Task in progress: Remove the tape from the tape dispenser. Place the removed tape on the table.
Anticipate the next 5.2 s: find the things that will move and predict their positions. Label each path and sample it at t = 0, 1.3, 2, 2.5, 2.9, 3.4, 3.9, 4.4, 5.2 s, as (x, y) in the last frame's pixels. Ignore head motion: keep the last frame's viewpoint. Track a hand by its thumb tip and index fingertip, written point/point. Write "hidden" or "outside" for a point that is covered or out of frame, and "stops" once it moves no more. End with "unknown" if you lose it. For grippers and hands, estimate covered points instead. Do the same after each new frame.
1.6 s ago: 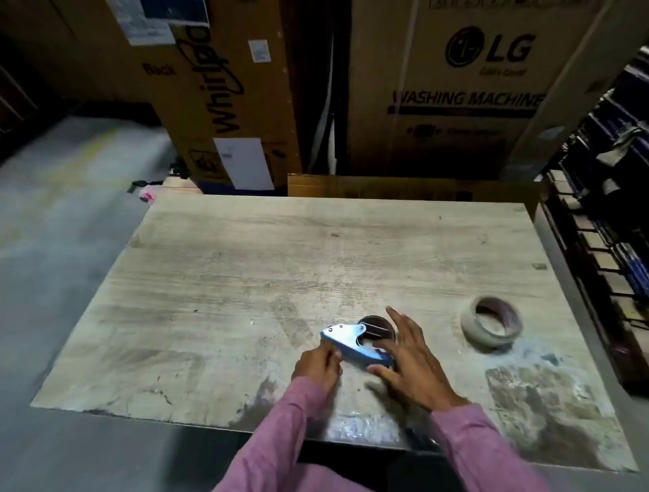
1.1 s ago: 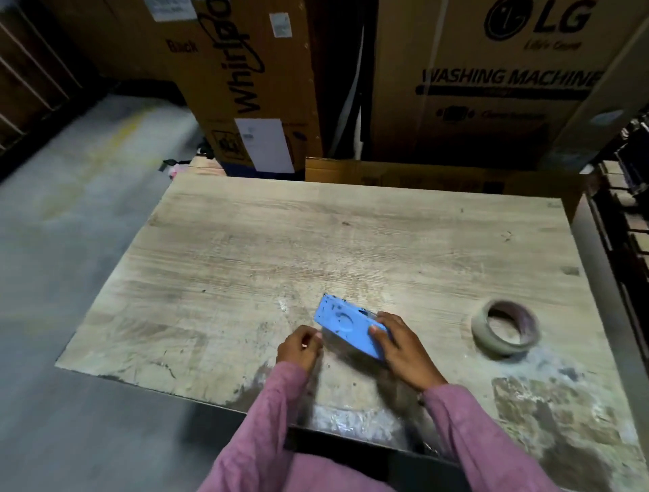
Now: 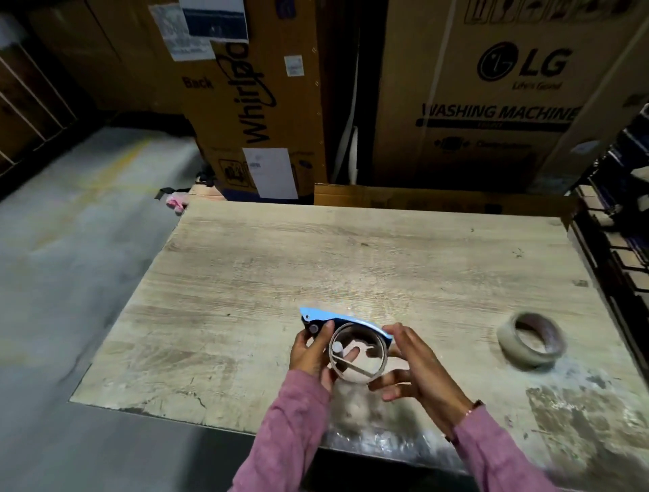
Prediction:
blue tape dispenser: (343, 328) (366, 329) (364, 350) (360, 381) (358, 373) (358, 365) (358, 370) (323, 356) (322, 359)
thin whitish tape roll: (357, 352) (391, 342) (391, 365) (395, 380) (389, 385) (388, 382) (424, 386) (425, 401) (416, 410)
left hand: (336, 326)/(332, 321) (365, 335)/(349, 318) (360, 358)/(346, 333) (361, 389)/(340, 369) (356, 378)/(337, 361) (356, 372)/(339, 352) (351, 372)/(332, 358) (323, 358)/(302, 356) (309, 361)/(315, 337)
right hand: (393, 324)/(378, 329) (389, 359)/(395, 314) (386, 390)/(396, 323) (388, 396)/(406, 351) (387, 403)/(399, 361) (384, 398)/(400, 360) (431, 414)/(437, 363) (435, 435)/(436, 375) (424, 435)/(433, 388)

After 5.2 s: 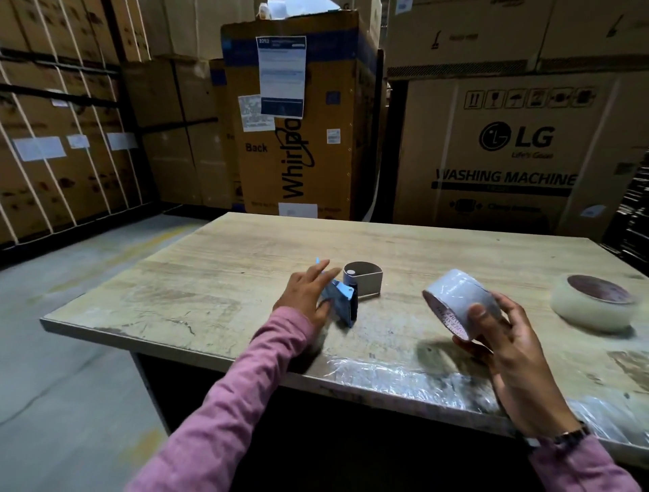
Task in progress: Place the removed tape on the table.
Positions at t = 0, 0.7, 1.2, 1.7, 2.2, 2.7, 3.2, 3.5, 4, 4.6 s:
thin whitish tape roll: (461, 304) (458, 307) (446, 306) (443, 305) (445, 313) (432, 312) (434, 309) (432, 309) (435, 315) (442, 317)
left hand: (327, 297)/(337, 269) (420, 308)/(419, 287) (413, 305)/(415, 298) (408, 300)/(407, 300) (438, 329)/(421, 296) (423, 314)/(412, 302) (430, 328)/(415, 296) (430, 334)/(415, 297) (420, 315)/(411, 317) (437, 337)/(408, 284)
right hand: (477, 312)/(479, 290) (500, 298)/(460, 298) (500, 292)/(455, 302) (445, 327)/(458, 297) (464, 315)/(456, 303) (463, 317)/(456, 304) (459, 321)/(462, 290) (451, 326)/(460, 290) (457, 323)/(461, 289) (437, 345)/(451, 286)

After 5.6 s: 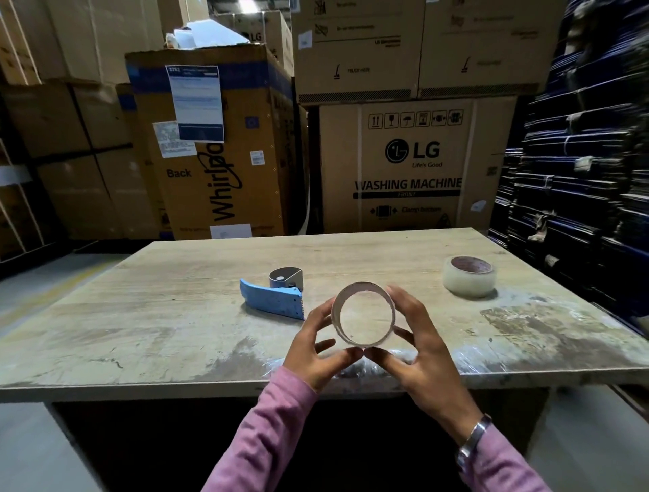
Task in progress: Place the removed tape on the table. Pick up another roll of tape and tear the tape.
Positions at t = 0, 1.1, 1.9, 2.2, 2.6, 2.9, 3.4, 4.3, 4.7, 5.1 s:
thin whitish tape roll: (363, 314) (503, 312) (515, 310) (515, 309) (514, 309) (511, 314) stops
thick clear tape roll: (469, 276) (469, 276) (472, 274) (472, 273) (476, 269) (468, 264) (405, 278) (351, 298) stops
left hand: (364, 355)/(345, 301) (514, 328)/(484, 291) (478, 290)/(459, 260) (476, 285)/(464, 265) (481, 278)/(469, 266) (472, 275)/(460, 261) (399, 297)/(400, 272) (333, 289)/(323, 282) (324, 297)/(326, 287) (328, 293)/(328, 282)
right hand: (366, 350)/(384, 288) (511, 332)/(528, 290) (549, 278)/(532, 284) (556, 281)/(528, 288) (546, 281)/(531, 287) (504, 274)/(520, 255) (400, 298)/(424, 251) (342, 318)/(367, 275) (342, 326)/(363, 270) (346, 324)/(371, 272)

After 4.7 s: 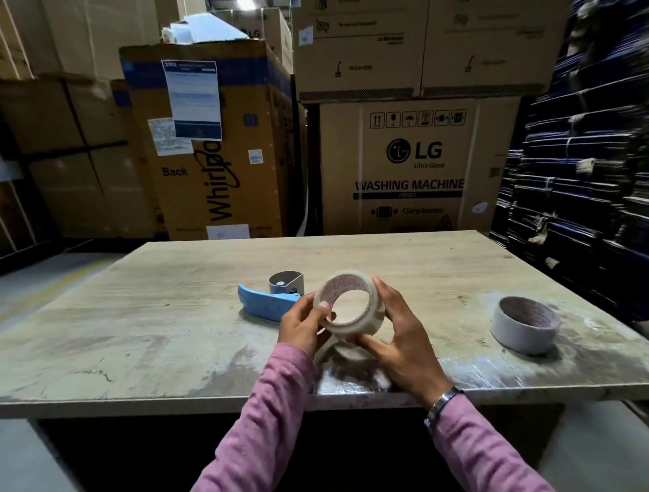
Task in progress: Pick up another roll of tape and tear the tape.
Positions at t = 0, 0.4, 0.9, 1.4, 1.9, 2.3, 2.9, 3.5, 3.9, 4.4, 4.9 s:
thick clear tape roll: (350, 304) (352, 303) (358, 308) (355, 313) (354, 313) (355, 313) (363, 312) (361, 310) (353, 315) (368, 315) (370, 312)
left hand: (328, 305)/(330, 295) (332, 301)/(332, 288) (359, 314)/(342, 293) (355, 309)/(342, 300) (344, 304)/(342, 308) (341, 305)/(340, 296) (336, 310)/(333, 315) (321, 304)/(322, 311) (366, 315)/(355, 312) (375, 332)/(367, 324) (363, 321)/(350, 304)
right hand: (347, 337)/(370, 277) (352, 335)/(378, 279) (364, 323)/(385, 288) (360, 320)/(383, 300) (359, 325)/(377, 315) (358, 325)/(369, 293) (357, 324)/(379, 288) (355, 329)/(379, 280) (359, 347)/(358, 287) (386, 313)/(388, 298) (386, 320)/(382, 294)

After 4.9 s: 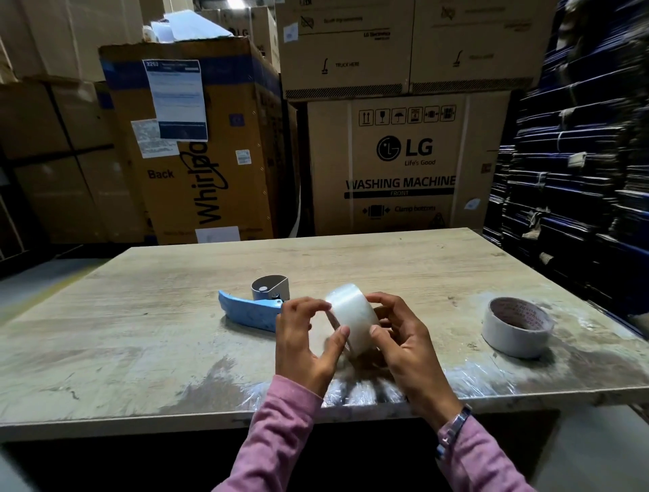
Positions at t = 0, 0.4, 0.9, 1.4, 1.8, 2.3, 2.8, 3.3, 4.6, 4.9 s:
thick clear tape roll: (352, 319) (347, 325) (346, 333) (334, 327) (333, 323) (329, 326) (342, 319) (341, 322) (340, 327) (340, 332)
left hand: (345, 328)/(331, 310) (325, 305)/(319, 303) (345, 335)/(334, 332) (299, 313)/(314, 298) (300, 312)/(306, 304) (308, 325)/(312, 309) (312, 321)/(309, 326) (319, 336)/(314, 297) (322, 338)/(324, 311) (315, 344)/(323, 316)
right hand: (371, 326)/(365, 298) (365, 332)/(348, 306) (366, 332)/(359, 308) (350, 330)/(343, 308) (338, 364)/(341, 297) (346, 339)/(353, 302) (352, 341)/(356, 301) (358, 347)/(354, 306) (358, 349)/(348, 304) (351, 356)/(342, 298)

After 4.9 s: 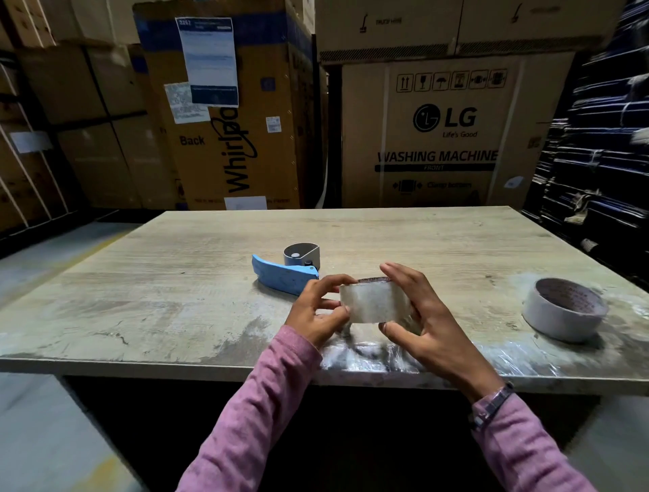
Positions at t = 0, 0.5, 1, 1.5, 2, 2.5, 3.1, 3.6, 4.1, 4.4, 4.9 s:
left hand: (349, 310)/(359, 283) (347, 308)/(359, 277) (356, 311)/(357, 273) (356, 308)/(347, 265) (343, 315)/(356, 271) (341, 312)/(355, 273) (349, 310)/(355, 271) (353, 307)/(343, 298) (347, 307)/(343, 311) (344, 302)/(340, 307) (349, 290)/(345, 294)

